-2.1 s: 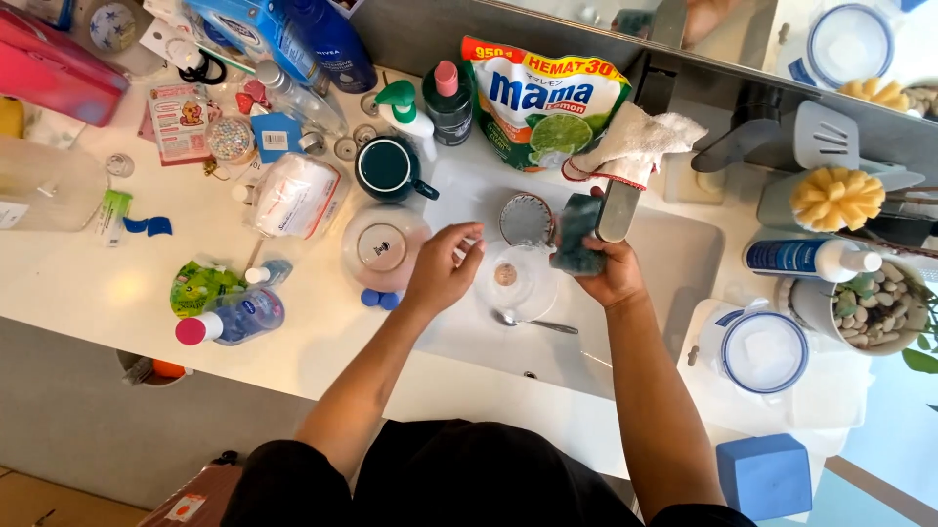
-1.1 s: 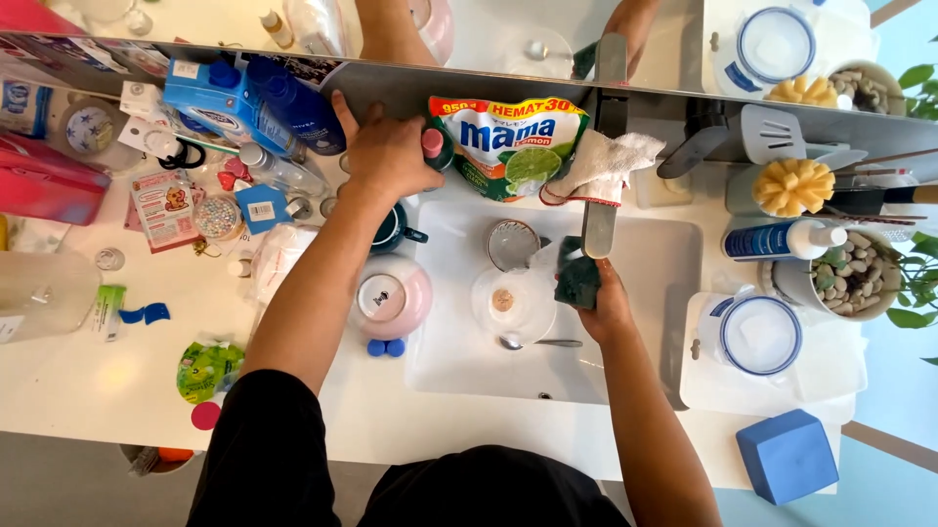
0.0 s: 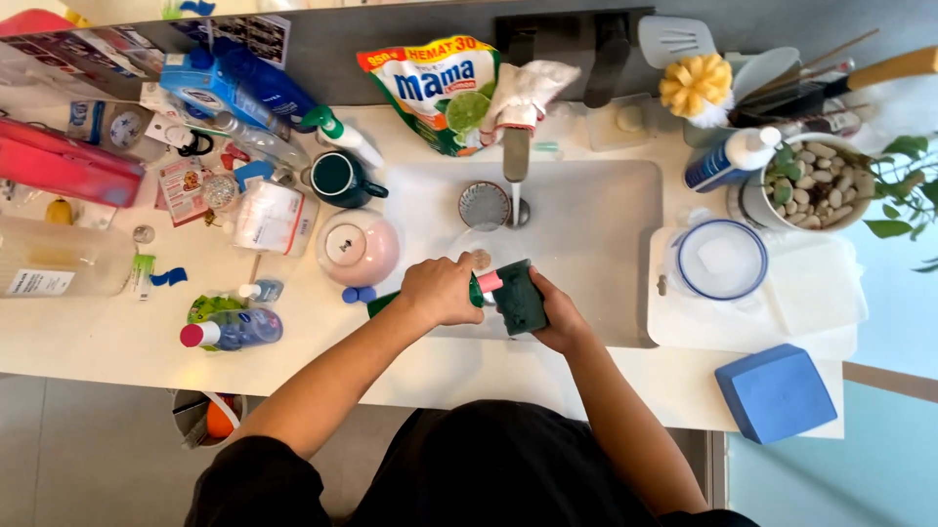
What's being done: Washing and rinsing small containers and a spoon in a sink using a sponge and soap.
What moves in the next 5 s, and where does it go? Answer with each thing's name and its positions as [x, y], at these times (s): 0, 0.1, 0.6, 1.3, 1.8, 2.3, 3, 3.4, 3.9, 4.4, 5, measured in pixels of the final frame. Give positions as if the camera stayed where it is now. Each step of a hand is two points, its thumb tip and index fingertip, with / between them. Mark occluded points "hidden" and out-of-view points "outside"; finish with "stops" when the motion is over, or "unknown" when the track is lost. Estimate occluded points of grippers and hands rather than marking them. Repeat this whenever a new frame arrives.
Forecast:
dark green sponge: [519, 297] [521, 304] [524, 317] [523, 311] [526, 282] [524, 235] [524, 235] [541, 256] [532, 231] [546, 272] [538, 267]
dark green soap bottle with pink cap: [428, 296] [436, 302] [465, 314] [451, 315] [400, 197] [307, 65] [354, 110] [353, 117] [346, 112] stops
small patterned ceramic bowl: [484, 206] [484, 206] [484, 206] [484, 206] [484, 206] [484, 206] [484, 206] [484, 206] [484, 206] [477, 212] [451, 229]
left hand: [475, 316]/[462, 273] [474, 322]/[471, 279] [496, 343]/[488, 299] [494, 342]/[482, 297] [431, 226]/[411, 178] [342, 61]/[282, 36] [368, 103]/[328, 68] [362, 118]/[321, 71] [361, 102]/[331, 90] [462, 223]/[453, 227] [432, 230]/[431, 222]
right hand: [536, 268]/[510, 279] [538, 275]/[509, 285] [535, 285]/[511, 300] [536, 282]/[512, 297] [537, 252]/[511, 265] [519, 234]/[522, 212] [513, 231]/[530, 231] [539, 241]/[542, 241] [534, 207]/[536, 213] [538, 263]/[548, 262] [530, 258]/[538, 257]

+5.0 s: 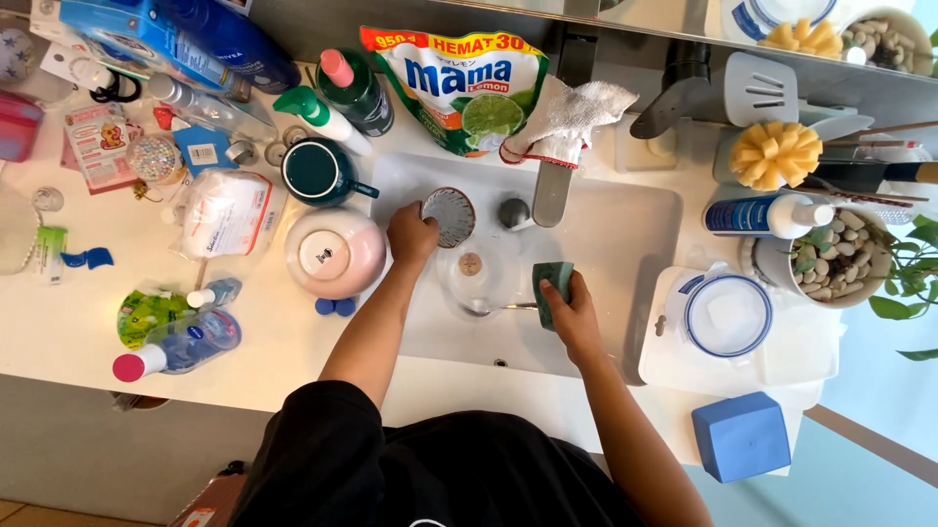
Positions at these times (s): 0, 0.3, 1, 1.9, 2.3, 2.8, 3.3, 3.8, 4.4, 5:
dark green sponge: [551, 290] [531, 272] [550, 289] [522, 305] [514, 288] [506, 303] [499, 317] [487, 313] [501, 319] [554, 276]
small patterned ceramic bowl: [447, 218] [454, 219] [509, 287] [516, 311] [508, 286] [507, 300] [499, 322] [494, 303] [504, 300] [521, 311]
left hand: [428, 219]/[426, 209] [421, 224]/[422, 195] [485, 256]/[517, 258] [525, 272]/[544, 292] [504, 254]/[515, 254] [509, 266]/[524, 286] [501, 277]/[524, 297] [486, 263]/[508, 285] [490, 270]/[522, 287] [498, 285]/[513, 287]
right hand: [544, 282]/[550, 277] [521, 270]/[538, 246] [537, 285]/[543, 258] [530, 312]/[524, 302] [494, 314]/[491, 309] [498, 313]/[504, 316] [505, 329]/[495, 306] [495, 337]/[486, 309] [491, 318]/[499, 304] [557, 290]/[562, 273]

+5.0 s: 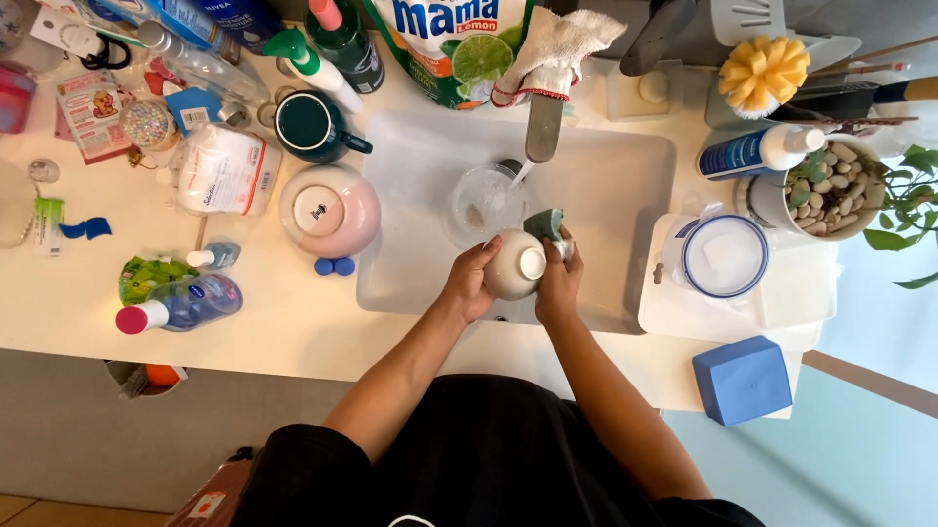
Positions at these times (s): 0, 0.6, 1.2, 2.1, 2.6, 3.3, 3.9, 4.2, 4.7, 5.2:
dark green sponge: [545, 228] [533, 205] [549, 230] [535, 265] [514, 275] [494, 234] [491, 240] [513, 254] [532, 226] [530, 237]
small patterned ceramic bowl: [514, 265] [525, 248] [525, 251] [555, 242] [526, 245] stops
metal spoon: hidden hidden hidden [507, 234] [487, 244] [461, 291] [446, 286] [458, 289] [508, 246] [523, 234]
left hand: [490, 237]/[505, 242] [522, 241]/[531, 235] [510, 239]/[522, 236] [482, 271]/[482, 260] [469, 262]/[467, 259] [465, 203]/[491, 247] [473, 223]/[485, 250] [501, 263]/[500, 289] [506, 264]/[523, 248] [508, 249]/[521, 243]
right hand: [548, 241]/[553, 226] [543, 208]/[533, 194] [554, 247]/[557, 227] [536, 287]/[543, 271] [530, 282]/[528, 275] [496, 250]/[500, 242] [496, 243]/[503, 237] [523, 242]/[512, 235] [520, 235]/[547, 207] [548, 221]/[529, 228]

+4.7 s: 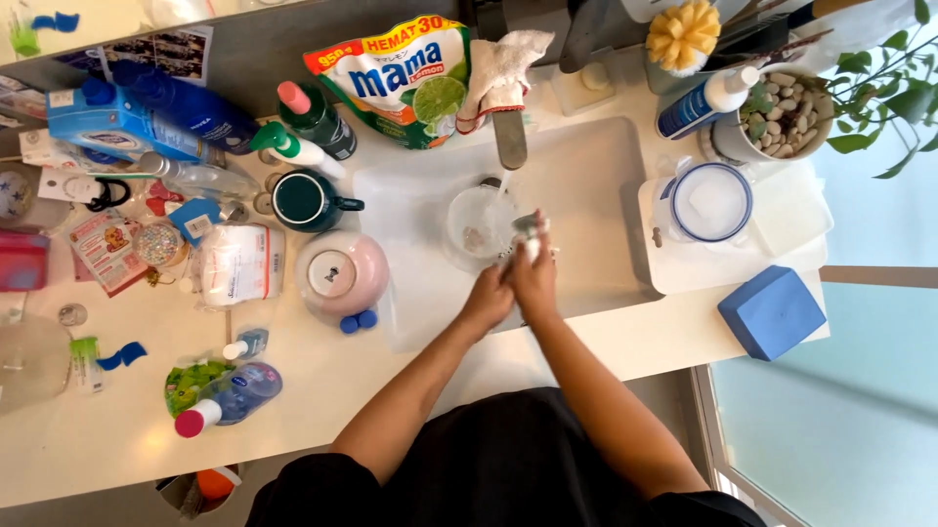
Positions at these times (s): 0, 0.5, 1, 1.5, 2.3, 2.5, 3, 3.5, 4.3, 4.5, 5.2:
dark green sponge: [528, 234] [528, 246] [540, 243] [574, 264] [591, 255] [591, 243] [525, 249] [528, 278] [491, 283] [494, 285] [482, 299]
metal spoon: [513, 256] [523, 242] [529, 240] [553, 256] [544, 235] [544, 235] hidden hidden hidden hidden hidden
clear plastic container: [484, 222] [484, 222] [484, 222] [485, 222] [469, 218] [482, 228] [490, 261] [484, 257] [489, 242] [480, 267] [479, 263]
left hand: [513, 276]/[524, 257] [511, 262]/[522, 253] [530, 250]/[516, 279] [496, 244]/[487, 246] [476, 237]/[482, 232] [468, 224]/[469, 228] [474, 232]/[461, 260] [461, 273]/[443, 250] [488, 264]/[448, 233] [456, 260]/[442, 241] [455, 258]/[440, 236]
right hand: [519, 245]/[536, 214] [540, 226]/[524, 238] [529, 259]/[533, 238] [550, 280]/[573, 273] [592, 268]/[601, 238] [584, 255]/[604, 227] [511, 263]/[504, 230] [517, 274]/[506, 253] [490, 295]/[478, 283] [496, 297]/[477, 286] [488, 301]/[478, 290]

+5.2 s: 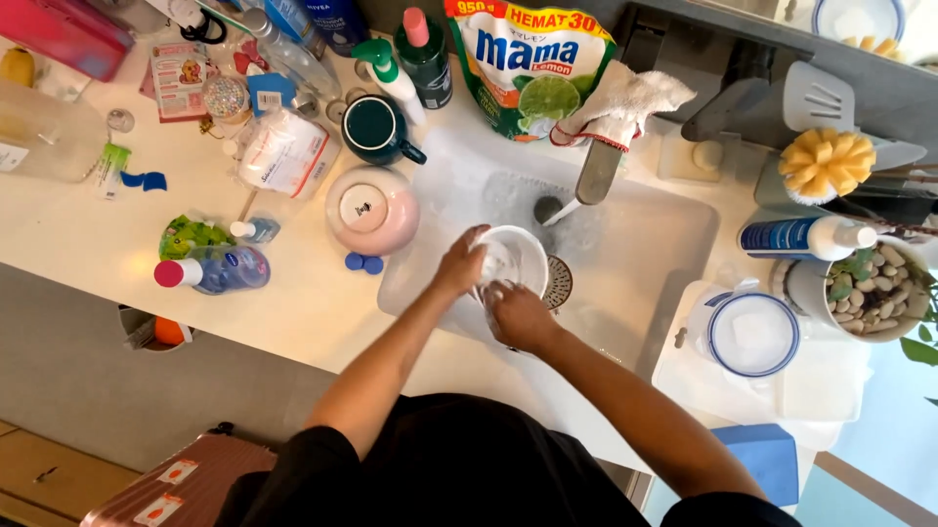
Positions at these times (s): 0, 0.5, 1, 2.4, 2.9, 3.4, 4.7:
dark green sponge: [495, 300] [497, 290] [494, 299] [520, 266] [527, 273] [545, 272] [565, 246]
clear plastic container: [510, 265] [521, 264] [524, 271] [527, 285] [497, 300] [534, 269] [593, 231]
left hand: [490, 249]/[487, 222] [491, 255]/[493, 226] [495, 244]/[504, 226] [507, 249]/[512, 263] [482, 245]/[486, 241] [519, 227]/[521, 254] [510, 228]/[502, 224]
right hand: [500, 304]/[495, 290] [499, 305]/[498, 291] [489, 305]/[487, 296] [527, 301]/[527, 293] [515, 287]/[526, 253] [526, 284]/[530, 269] [564, 241]/[577, 236]

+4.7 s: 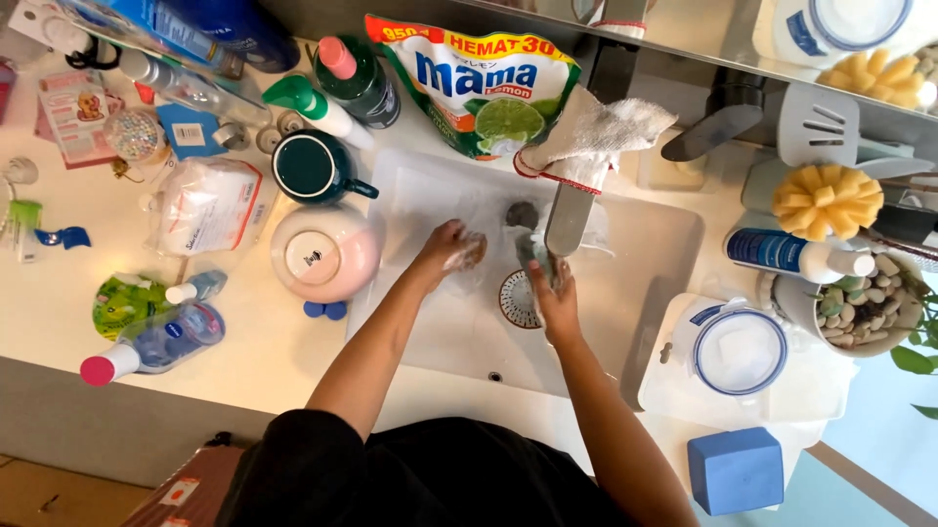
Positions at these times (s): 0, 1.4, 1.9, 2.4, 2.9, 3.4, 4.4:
dark green sponge: [536, 263] [473, 320] [495, 272] [476, 296] [521, 271] [499, 249] [536, 282]
clear plastic container: [577, 230] [577, 230] [577, 230] [577, 230] [577, 230] [523, 235] hidden
clear round lid with brown sticker: [467, 252] [479, 293] [482, 310] [464, 300] [455, 281] [446, 271] [474, 243]
left hand: [478, 239]/[469, 232] [444, 263]/[478, 250] [464, 269]/[495, 257] [443, 257]/[481, 246] [428, 254]/[451, 240] [435, 256]/[437, 236] [532, 257]/[538, 227]
right hand: [534, 262]/[549, 248] [478, 328]/[478, 305] [501, 281]/[514, 271] [472, 307]/[476, 283] [513, 258]/[530, 240] [497, 246]/[489, 209] [529, 275]/[531, 260]

